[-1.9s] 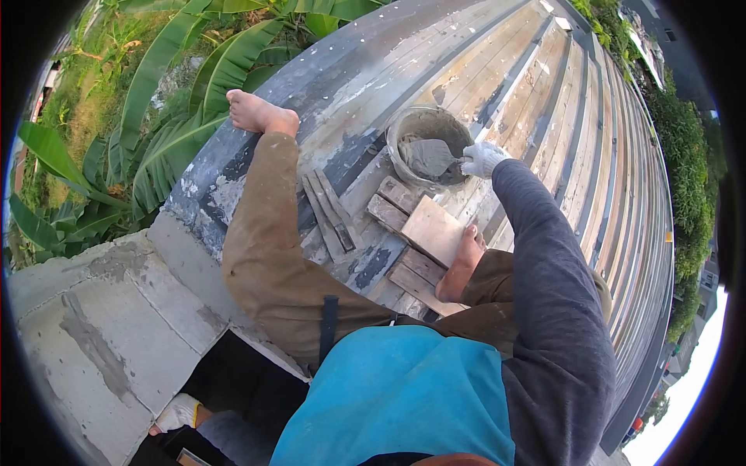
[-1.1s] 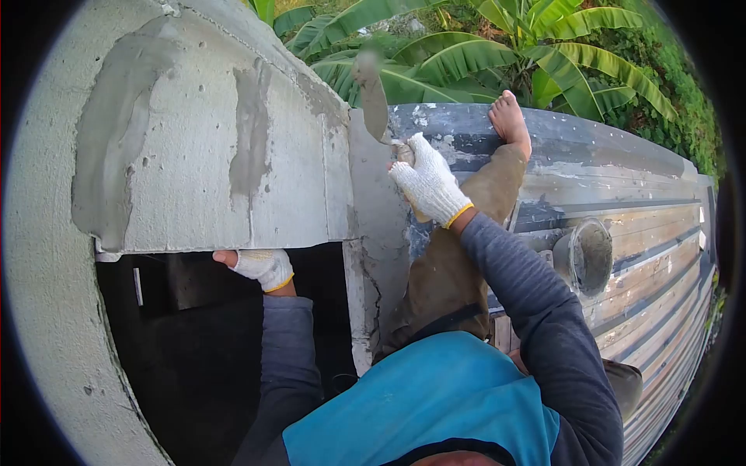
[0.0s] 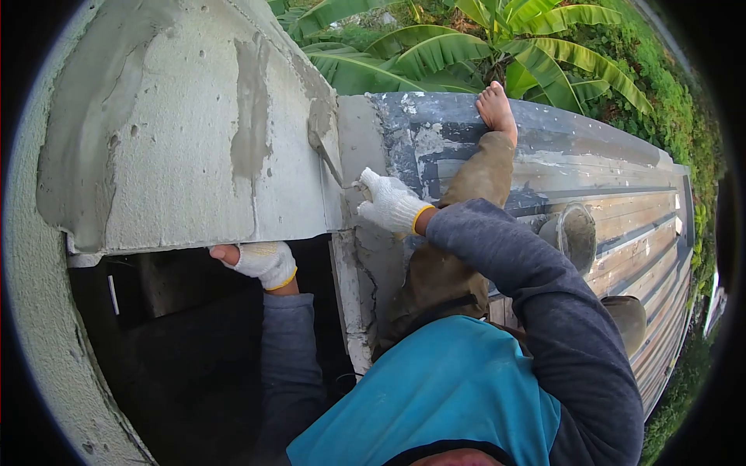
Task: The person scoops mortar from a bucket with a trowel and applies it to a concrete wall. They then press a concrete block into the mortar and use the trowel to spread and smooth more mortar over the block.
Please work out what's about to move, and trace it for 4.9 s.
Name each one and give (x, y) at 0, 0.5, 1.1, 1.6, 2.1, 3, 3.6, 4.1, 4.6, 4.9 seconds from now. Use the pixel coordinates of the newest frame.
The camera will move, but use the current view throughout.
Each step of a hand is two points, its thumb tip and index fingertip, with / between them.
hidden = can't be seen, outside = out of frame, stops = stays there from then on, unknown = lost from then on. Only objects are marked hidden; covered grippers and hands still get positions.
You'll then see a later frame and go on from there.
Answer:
metal trowel with wooden handle: (330, 163) (332, 177) (326, 172) (327, 205) (323, 166) (325, 182) (329, 252) (348, 198) (319, 141) (293, 190)
right hand: (363, 202)/(367, 183) (373, 217)/(375, 197) (362, 216)/(363, 195) (367, 251)/(371, 230) (358, 217)/(356, 194) (360, 228)/(361, 211) (372, 305)/(370, 282) (353, 225)/(348, 206) (342, 180)/(337, 164) (334, 231)/(326, 206)

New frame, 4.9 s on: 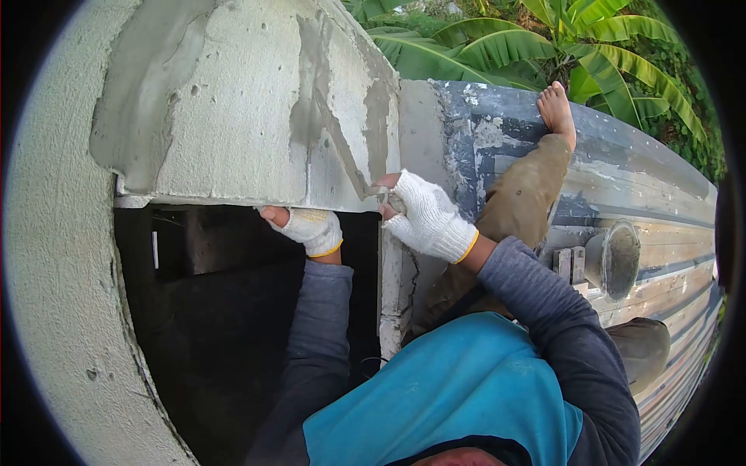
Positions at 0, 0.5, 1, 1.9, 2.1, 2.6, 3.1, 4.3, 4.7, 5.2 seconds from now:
metal trowel with wooden handle: (349, 163) (383, 180) (334, 70) (581, 88) (639, 165) (634, 278) (615, 263) (634, 235) (503, 61) (403, 89)
left hand: (257, 214)/(262, 169) (258, 210)/(259, 173) (257, 213)/(262, 172) (249, 209)/(256, 167) (356, 130)/(344, 115) (569, 102)/(569, 103) (578, 113)/(573, 108) (245, 211)/(253, 173) (252, 216)/(257, 175) (258, 219)/(267, 184)
right hand: (384, 208)/(379, 182) (415, 237)/(418, 214) (374, 113)/(371, 91) (587, 176)/(578, 148) (632, 222)/(634, 220) (648, 305)/(652, 303) (627, 287)/(630, 287) (628, 265)/(630, 267) (509, 126)/(518, 129) (419, 126)/(430, 119)

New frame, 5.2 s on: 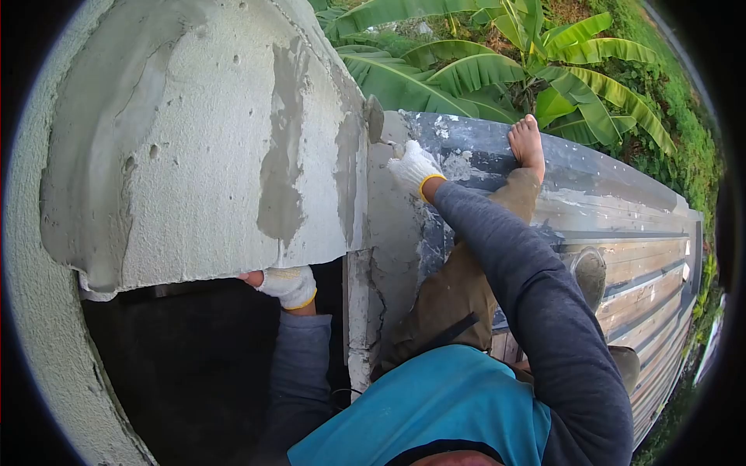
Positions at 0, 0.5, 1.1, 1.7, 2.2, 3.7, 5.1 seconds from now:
metal trowel with wooden handle: (375, 125) (365, 130) (369, 118) (367, 113) (360, 119) (605, 216) (591, 293)
left hand: (226, 270)/(233, 227) (228, 271)/(224, 229) (230, 273)/(223, 230) (229, 272)/(224, 227) (223, 271)/(224, 225) (515, 124)/(503, 116) (545, 140)/(544, 136)
right hand: (391, 165)/(401, 156) (386, 181)/(401, 165) (390, 165)/(403, 154) (377, 158)/(389, 145) (376, 176)/(381, 151) (621, 250)/(627, 238) (598, 318)/(600, 316)

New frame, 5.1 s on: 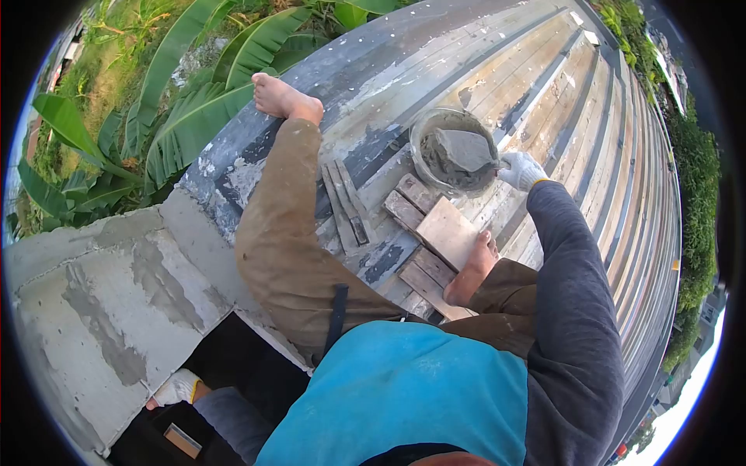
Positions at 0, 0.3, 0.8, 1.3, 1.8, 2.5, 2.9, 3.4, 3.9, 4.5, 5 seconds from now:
metal trowel with wooden handle: (469, 151) (430, 101) (118, 255) (112, 276) (119, 273) (122, 254) (148, 266) (114, 320) (121, 322) (145, 331) (154, 161)
left hand: (272, 83)/(270, 81) (143, 305)/(143, 280) (153, 401)/(139, 372) (157, 398)/(142, 371) (155, 400)/(140, 370) (160, 398)/(145, 371) (159, 400)/(144, 370) (157, 399)/(141, 371) (155, 401)/(139, 372) (152, 404)/(149, 375) (149, 400)/(154, 376)
right hand: (499, 169)/(504, 163) (453, 138)/(454, 129) (160, 288)/(166, 273) (144, 302)/(142, 282) (148, 289)/(151, 284) (146, 266)/(151, 254) (174, 281)/(172, 261) (152, 331)/(143, 308) (164, 346)/(151, 321) (204, 356)/(177, 331) (209, 254)/(207, 218)

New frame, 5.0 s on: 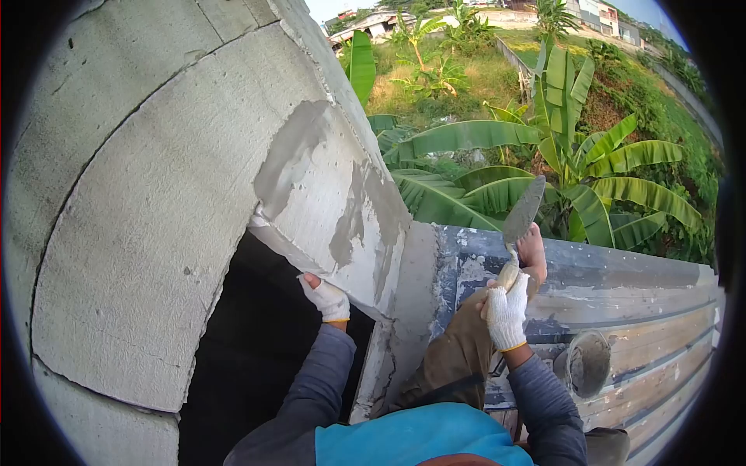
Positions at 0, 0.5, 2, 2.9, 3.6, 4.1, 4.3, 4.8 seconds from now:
metal trowel with wooden handle: (520, 219) (340, 129) (614, 283) (578, 374) (602, 343) (451, 166) (365, 132) (371, 165)
left hand: (301, 273)/(317, 272) (309, 275)/(320, 274) (517, 232)/(515, 230) (541, 239)/(542, 235) (495, 220)/(491, 219) (307, 277)/(308, 258) (309, 277)/(318, 272) (311, 276)/(317, 266)
right hand: (491, 281)/(504, 268) (361, 174)/(375, 155) (614, 321)/(623, 317) (590, 389)/(596, 385) (606, 364)/(612, 361) (464, 219)/(471, 207) (389, 174)/(403, 163) (387, 194)/(397, 185)

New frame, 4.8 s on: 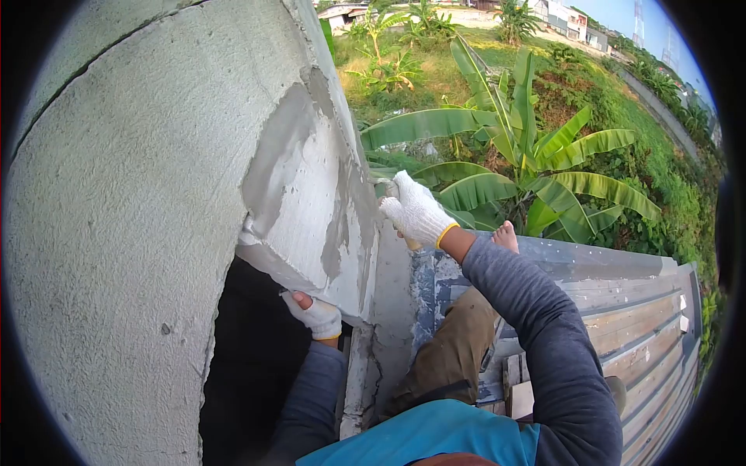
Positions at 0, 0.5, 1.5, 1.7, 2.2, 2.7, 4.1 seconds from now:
metal trowel with wooden handle: (364, 163) (328, 96) (325, 127) (342, 111) (339, 169) (333, 235) (608, 349)
left hand: (295, 291)/(296, 277) (297, 293)/(299, 280) (293, 295)/(290, 269) (294, 296)/(287, 269) (291, 296)/(280, 269) (287, 290)/(296, 264) (555, 357)/(545, 356)
right hand: (383, 197)/(392, 187) (358, 153)/(368, 141) (363, 180)/(365, 156) (362, 168)/(367, 152) (359, 215)/(366, 197) (369, 283)/(373, 261) (616, 380)/(624, 375)

